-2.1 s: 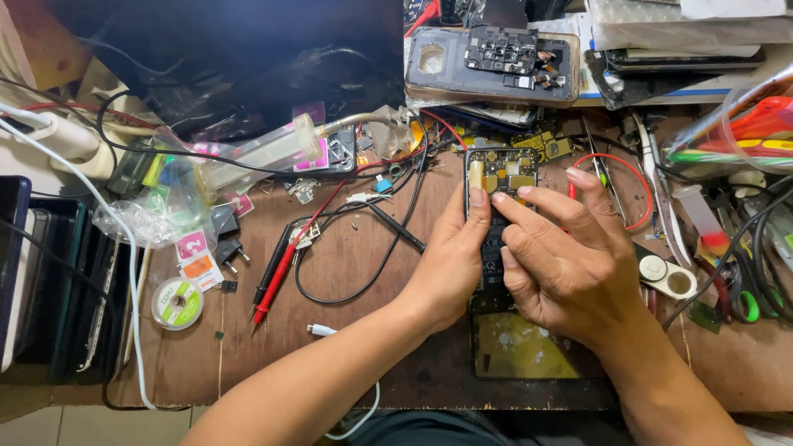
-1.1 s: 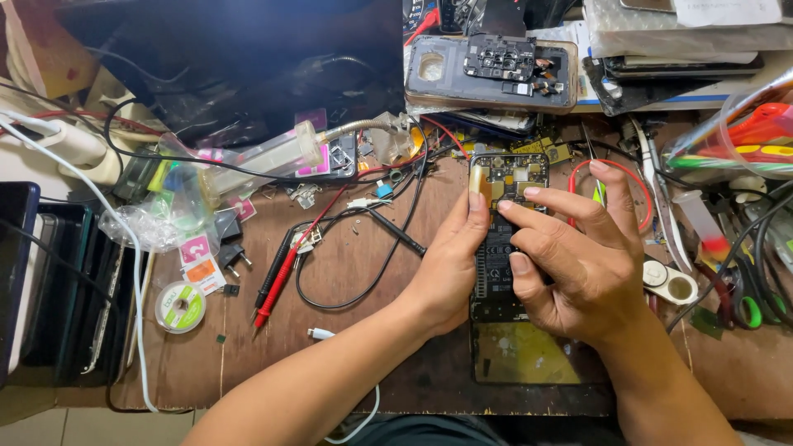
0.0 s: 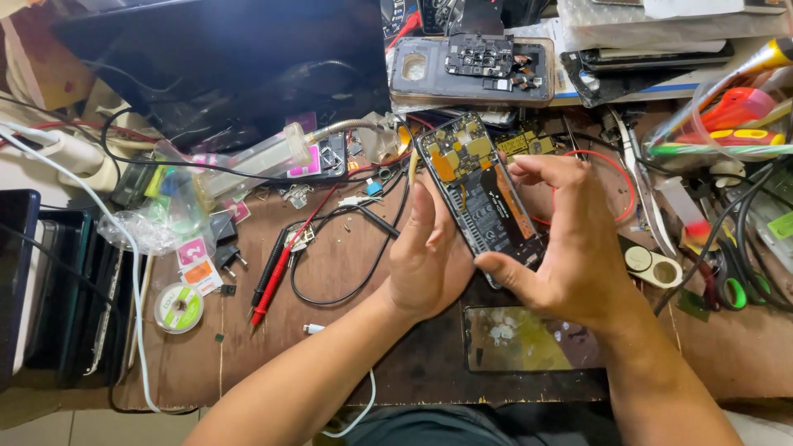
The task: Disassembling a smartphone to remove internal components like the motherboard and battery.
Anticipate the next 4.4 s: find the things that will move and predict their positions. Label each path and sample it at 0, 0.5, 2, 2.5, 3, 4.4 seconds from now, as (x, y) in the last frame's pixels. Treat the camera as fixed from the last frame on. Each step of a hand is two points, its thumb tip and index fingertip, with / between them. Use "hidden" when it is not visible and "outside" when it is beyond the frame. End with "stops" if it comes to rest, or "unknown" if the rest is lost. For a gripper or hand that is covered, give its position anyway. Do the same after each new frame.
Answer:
opened black smartphone: (483, 198) (501, 204) (495, 244) (499, 247) stops
black charging cable: (113, 401) (113, 401) (113, 401) (113, 401) (113, 401) (370, 341)
white charging cable: (373, 396) (373, 396) (373, 396) (373, 396) (373, 396) (336, 444)
left hand: (419, 182)/(481, 142) (474, 233)/(457, 170) (576, 413)/(534, 369) outside (294, 394)/(229, 379) (260, 388)/(284, 388)
right hand: (479, 262)/(522, 165) (487, 260)/(509, 168) (503, 319)/(512, 222) (499, 301)/(515, 226) (495, 313)/(522, 232) outside

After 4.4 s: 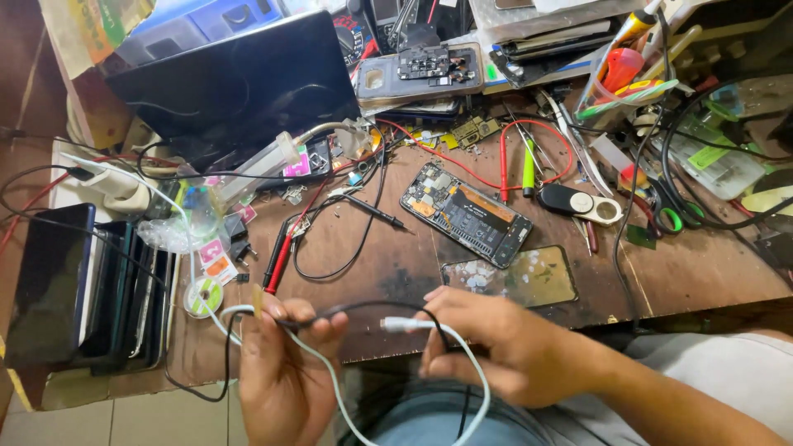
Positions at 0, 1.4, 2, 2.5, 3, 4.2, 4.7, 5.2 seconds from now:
opened black smartphone: (466, 216) (466, 216) (466, 216) (457, 210) (455, 208) (410, 162) stops
black charging cable: (359, 305) (352, 216) (392, 256) (379, 259) (378, 262) (419, 221) (432, 232) (431, 241)
white charging cable: (330, 369) hidden (226, 310) stops
right hand: (436, 364)/(429, 357) (654, 143)/(638, 155) (477, 188)/(481, 185) (444, 230)/(486, 194) (435, 230)/(477, 212) (513, 143)/(492, 166) (489, 165)/(506, 202) (482, 169)/(493, 213)

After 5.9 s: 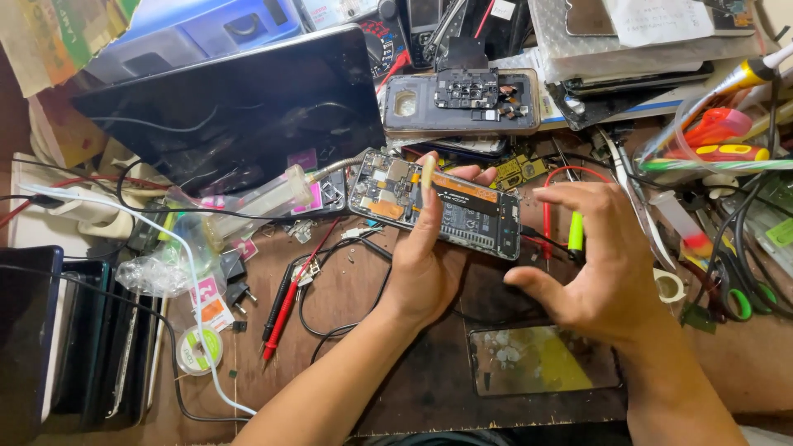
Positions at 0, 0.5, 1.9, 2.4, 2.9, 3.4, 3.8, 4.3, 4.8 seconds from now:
opened black smartphone: (436, 204) (496, 203) (500, 195) stops
left hand: (429, 192)/(449, 158) (451, 209)/(461, 169) (429, 175)/(432, 189) (430, 176)/(437, 189) (429, 177)/(439, 186) (430, 175)/(440, 185) (429, 176)/(443, 178) (430, 176)/(443, 178) (429, 176)/(440, 184)
right hand: (507, 274)/(540, 197) (550, 220)/(530, 204) stops

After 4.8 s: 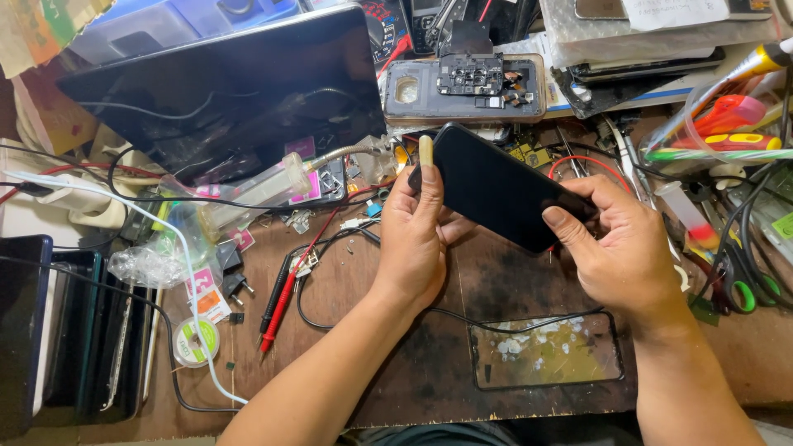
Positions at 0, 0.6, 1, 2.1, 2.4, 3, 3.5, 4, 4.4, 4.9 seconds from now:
opened black smartphone: (503, 188) (506, 186) (507, 186) (506, 187) (510, 175) stops
left hand: (430, 167)/(441, 176) (411, 166)/(447, 167) (408, 169)/(450, 163) (407, 169)/(449, 163) (402, 172)/(448, 145) (371, 184)/(452, 130) (355, 192)/(456, 129) (361, 193)/(459, 132) stops
right hand: (549, 214)/(556, 194) (554, 210)/(559, 192) (560, 208)/(561, 190) (559, 207)/(562, 192) (564, 201)/(578, 188) (554, 206)/(558, 196) stops

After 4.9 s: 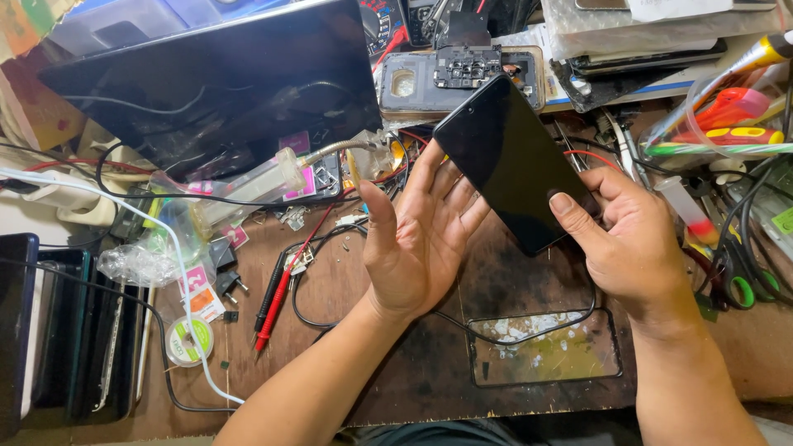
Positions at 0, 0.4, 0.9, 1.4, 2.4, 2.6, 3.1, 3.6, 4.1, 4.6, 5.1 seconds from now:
opened black smartphone: (512, 166) (512, 166) (511, 166) (511, 167) (509, 165) (501, 170) (449, 204) (422, 192) (421, 193) (413, 191) (445, 207)
black charging cable: (452, 320) (452, 320) (452, 320) (452, 320) (451, 318) (445, 315) (442, 313) (450, 309) (450, 310) (448, 306) (426, 310)
left hand: (364, 184)/(459, 126) (365, 183)/(459, 125) (364, 182)/(460, 124) (365, 181)/(462, 125) (366, 179)/(457, 123) (403, 184)/(449, 118) (462, 187)/(417, 123) (428, 171)/(393, 118) (426, 170)/(404, 122) (409, 165)/(396, 122) (446, 183)/(479, 151)
right hand: (556, 198)/(558, 187) (556, 198)/(560, 188) (556, 200)/(558, 187) (555, 199)/(559, 188) (553, 198)/(560, 190) (540, 207)/(559, 194) (469, 267)/(487, 229) (510, 240)/(515, 224) (510, 247)/(513, 232) (517, 241)/(512, 229) (532, 206)/(537, 179)

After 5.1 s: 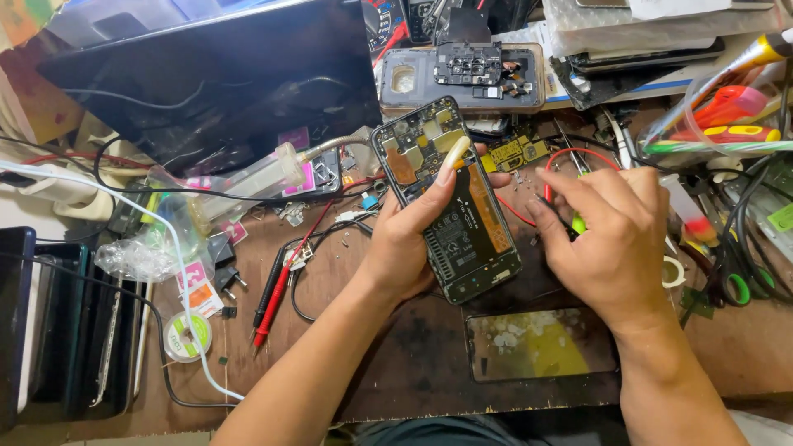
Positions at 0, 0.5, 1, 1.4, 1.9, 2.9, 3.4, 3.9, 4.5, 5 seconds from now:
opened black smartphone: (446, 201) (473, 245) (561, 179) (520, 192) (503, 207) (518, 214) (522, 218) (523, 214) (513, 211) (544, 206)
left hand: (448, 176)/(481, 145) (504, 227)/(504, 187) (434, 145)/(452, 161) (510, 255)/(484, 162) (487, 249)/(490, 171) (516, 228)/(502, 177) (527, 236)/(511, 186) (528, 239)/(520, 187) (507, 218)/(497, 166) (479, 191)/(486, 150)
right hand: (533, 202)/(538, 174) (519, 223)/(516, 172) (619, 173)/(645, 130) (571, 194)/(602, 161) (548, 205)/(575, 162) (554, 188)/(589, 157) (536, 198)/(543, 191) (541, 200)/(552, 194) (569, 190)/(584, 169) (585, 190)/(606, 144)

